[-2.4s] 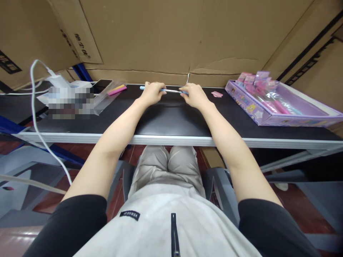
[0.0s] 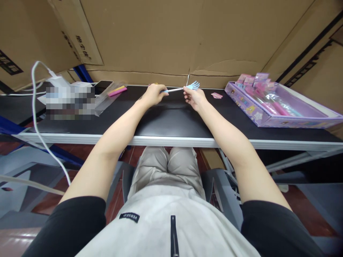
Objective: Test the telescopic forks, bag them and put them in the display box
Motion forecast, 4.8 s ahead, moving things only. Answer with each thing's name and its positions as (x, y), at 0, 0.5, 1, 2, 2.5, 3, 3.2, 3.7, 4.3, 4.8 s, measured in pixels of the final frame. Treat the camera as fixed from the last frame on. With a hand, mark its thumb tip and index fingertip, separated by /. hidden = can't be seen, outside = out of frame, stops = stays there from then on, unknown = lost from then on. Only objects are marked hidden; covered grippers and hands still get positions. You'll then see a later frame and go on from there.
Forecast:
blue telescopic fork: (175, 90) (174, 89) (173, 87) (179, 81) (181, 82) (181, 83) (181, 83) (178, 86) (177, 89) (178, 89)
left hand: (167, 94)/(168, 94) (166, 93)/(167, 94) (163, 90)/(165, 92) (147, 87)/(150, 87) (148, 88)/(149, 88) (148, 90)/(150, 90) (148, 90)/(151, 90) (162, 93)/(164, 94) (168, 94)/(169, 96) (169, 96)/(169, 96)
right hand: (177, 86)/(186, 89) (177, 84)/(185, 87) (178, 82)/(187, 85) (205, 67)/(208, 79) (212, 67)/(211, 80) (208, 66)/(212, 80) (205, 68)/(213, 81) (185, 77)/(195, 84) (178, 83)/(189, 88) (178, 82)/(189, 86)

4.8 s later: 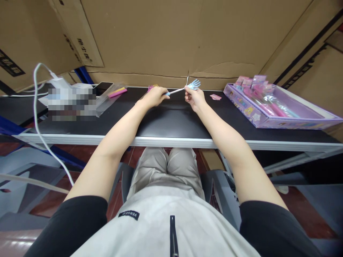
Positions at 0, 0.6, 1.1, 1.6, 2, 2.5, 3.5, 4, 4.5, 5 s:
blue telescopic fork: (177, 91) (176, 87) (181, 80) (183, 82) (182, 81) (178, 87) (176, 87) (179, 82) (182, 81) (185, 82)
left hand: (168, 97)/(168, 98) (164, 92)/(165, 93) (147, 86)/(150, 86) (147, 88)/(149, 88) (147, 87)/(150, 88) (163, 94)/(164, 95) (166, 92)/(168, 93) (153, 88)/(155, 89) (150, 88)/(151, 87) unknown
right hand: (177, 83)/(188, 88) (182, 78)/(190, 85) (216, 61)/(212, 77) (217, 74)/(217, 80) (212, 73)/(214, 81) (184, 75)/(192, 84) (179, 77)/(190, 84) (202, 66)/(205, 79) (211, 66)/(214, 77) (221, 76)/(224, 77)

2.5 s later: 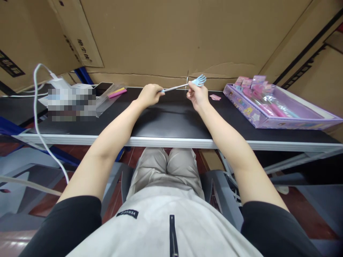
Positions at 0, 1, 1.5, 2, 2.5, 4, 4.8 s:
blue telescopic fork: (177, 87) (176, 87) (178, 82) (181, 82) (185, 83) (177, 90) (174, 96)
left hand: (163, 94)/(164, 96) (165, 92)/(167, 93) (153, 89)/(155, 89) (149, 88)/(151, 88) unknown
right hand: (183, 75)/(191, 85) (178, 78)/(189, 84) (201, 67)/(204, 80) (210, 66)/(214, 78) (220, 77)/(223, 78) (179, 81)/(187, 89) (171, 93)/(179, 94)

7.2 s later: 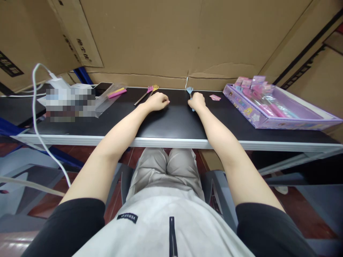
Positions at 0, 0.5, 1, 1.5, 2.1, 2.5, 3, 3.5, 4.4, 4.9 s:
clear plastic sleeve bag: hidden hidden (107, 98) (107, 99) (108, 98) (112, 86) (122, 49) (142, 79) (160, 95) (160, 95)
left hand: (167, 102)/(168, 105) (167, 101)/(167, 104) (138, 82)/(127, 81) (136, 90)/(128, 100) (136, 89)/(126, 96) (139, 86)/(124, 78) (134, 75)/(122, 55) (148, 79)/(144, 77) (161, 95)/(161, 91) (161, 101)/(165, 95)

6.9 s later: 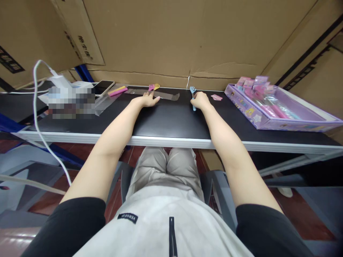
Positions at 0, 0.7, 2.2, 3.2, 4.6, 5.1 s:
blue telescopic fork: (193, 99) (193, 98) (188, 97) (184, 97) (182, 102) (179, 100)
left hand: (158, 97)/(152, 92) (160, 95)/(153, 90) (162, 99)/(163, 100) (159, 100)/(158, 102) (160, 99)/(160, 98) (161, 97)/(161, 97)

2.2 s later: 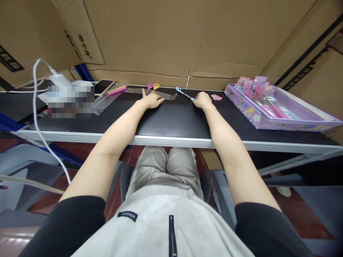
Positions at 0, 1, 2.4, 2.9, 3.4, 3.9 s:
blue telescopic fork: (188, 96) (183, 97) (182, 101) (179, 100) (177, 100) (176, 101)
right hand: (193, 102)/(194, 97) (194, 100)/(192, 98) (196, 105)/(193, 103) (192, 103)/(190, 101) (187, 105)/(189, 104) (187, 105)/(188, 105)

